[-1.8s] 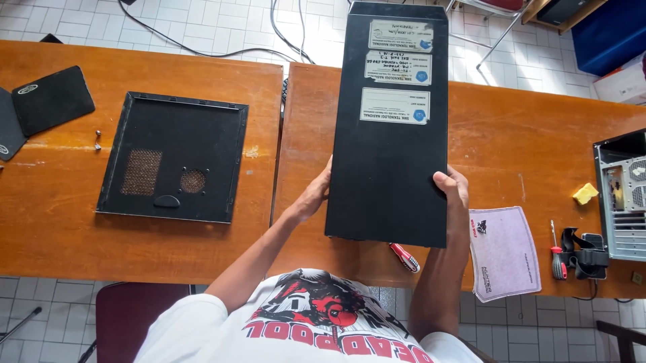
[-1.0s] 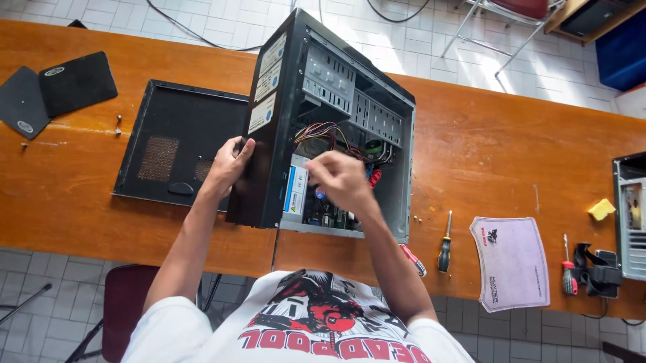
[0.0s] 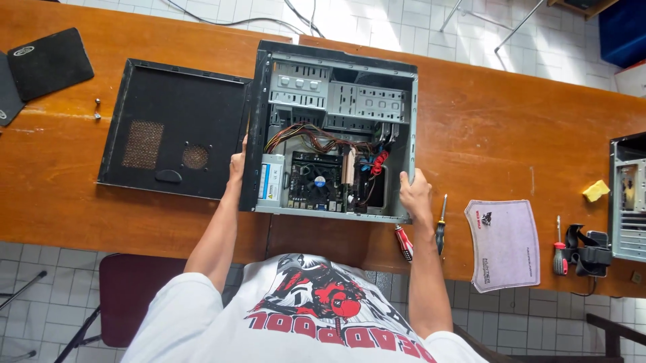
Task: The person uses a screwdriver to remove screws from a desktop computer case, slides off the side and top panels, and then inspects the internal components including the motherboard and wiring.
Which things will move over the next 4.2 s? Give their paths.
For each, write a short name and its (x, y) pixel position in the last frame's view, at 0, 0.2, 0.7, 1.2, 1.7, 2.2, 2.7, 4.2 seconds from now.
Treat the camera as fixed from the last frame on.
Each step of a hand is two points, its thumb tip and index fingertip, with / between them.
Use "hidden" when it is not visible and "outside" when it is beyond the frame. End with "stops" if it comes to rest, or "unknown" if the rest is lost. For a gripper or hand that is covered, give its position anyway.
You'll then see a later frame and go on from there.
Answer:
black desktop computer case: (333, 133) (337, 132) (333, 134) (338, 124) stops
bundle of multicolored power cables: (301, 135) (301, 135) (301, 135) (301, 135) (312, 128) (313, 122) (303, 117) (301, 114)
left hand: (247, 145)/(248, 134) (250, 128)/(255, 152) (267, 144)/(250, 122) (284, 127)/(272, 94) (307, 131)/(303, 124) (304, 123)/(301, 120) (344, 136)/(343, 138) (349, 129)/(357, 125)
right hand: (405, 172)/(406, 173) (409, 170)/(409, 172) (408, 168)/(407, 171) (406, 157)/(406, 160) (406, 154)/(404, 156) (408, 154)/(407, 156) (407, 153)/(404, 156) (407, 150)/(409, 151)

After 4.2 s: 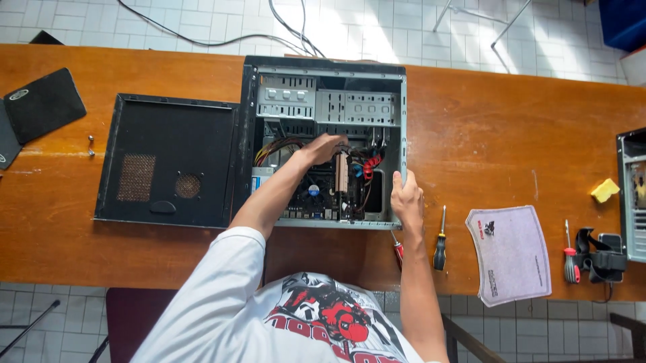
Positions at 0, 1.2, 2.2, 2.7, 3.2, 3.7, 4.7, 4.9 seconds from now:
bundle of multicolored power cables: (286, 143) (284, 144) (285, 145) (285, 144) (285, 143) (289, 170) stops
left hand: (340, 149)/(348, 145) (332, 152)/(333, 152) (337, 157)/(336, 151) (337, 147)/(335, 137) (330, 161)/(326, 163) (291, 185)/(289, 178) (272, 208)/(274, 178) (272, 214)/(273, 185)
right hand: (397, 173)/(401, 171) (398, 171)/(400, 171) (397, 171)/(402, 171) (397, 171)/(401, 171) (399, 171)/(402, 171) (396, 175)/(402, 174) (395, 194)/(398, 190) (396, 202)/(400, 197)

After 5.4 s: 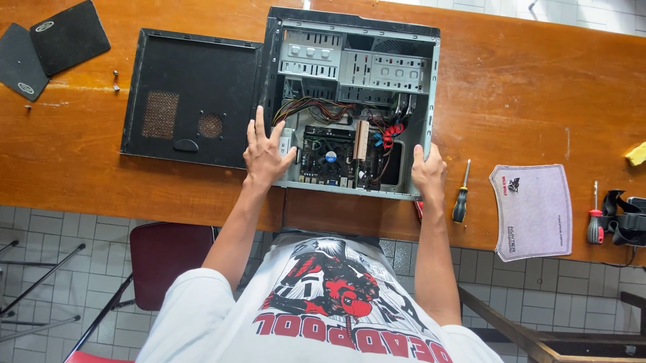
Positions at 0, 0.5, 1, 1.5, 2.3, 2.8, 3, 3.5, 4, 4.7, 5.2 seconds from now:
red and white striped screwdriver: (418, 209) (418, 209) (421, 199) (425, 188) (425, 203) stops
left hand: (293, 150)/(283, 125) (294, 150)/(284, 128) (295, 147)/(284, 127) (293, 147)/(283, 128) (296, 141)/(284, 121) (293, 137)/(284, 122) stops
right hand: (420, 146)/(425, 146) (440, 149)/(425, 152) (415, 199)/(418, 189) (418, 192)/(421, 187) (417, 202)/(428, 197) stops

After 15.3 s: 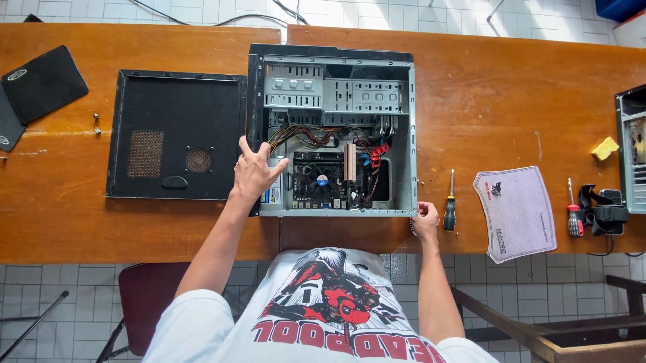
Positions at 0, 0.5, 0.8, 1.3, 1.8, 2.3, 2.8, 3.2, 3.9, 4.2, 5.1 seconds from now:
red and white striped screwdriver: (415, 219) (420, 208) (450, 171) (401, 152) (382, 149) (366, 132) (324, 137) (313, 140) (310, 138) (298, 140) hidden
bundle of multicolored power cables: (300, 134) (300, 134) (300, 134) (300, 134) (300, 134) (306, 133) (295, 131) (293, 131) (292, 132) (288, 134) (285, 135)
left hand: (286, 160)/(266, 159) (287, 161)/(267, 161) (286, 162)/(280, 141) (345, 179)/(351, 157) (345, 182)/(359, 165) (312, 151)/(315, 132) (285, 143)/(287, 130) stops
right hand: (414, 209)/(415, 205) (416, 213)/(420, 205) (445, 179)/(454, 168) (396, 153)/(411, 144) (377, 150)/(386, 142) (356, 133)/(367, 125) (316, 142)/(323, 131) (304, 144)/(309, 132) (303, 144)/(307, 132) (298, 153)/(294, 136) (291, 147)/(295, 132)

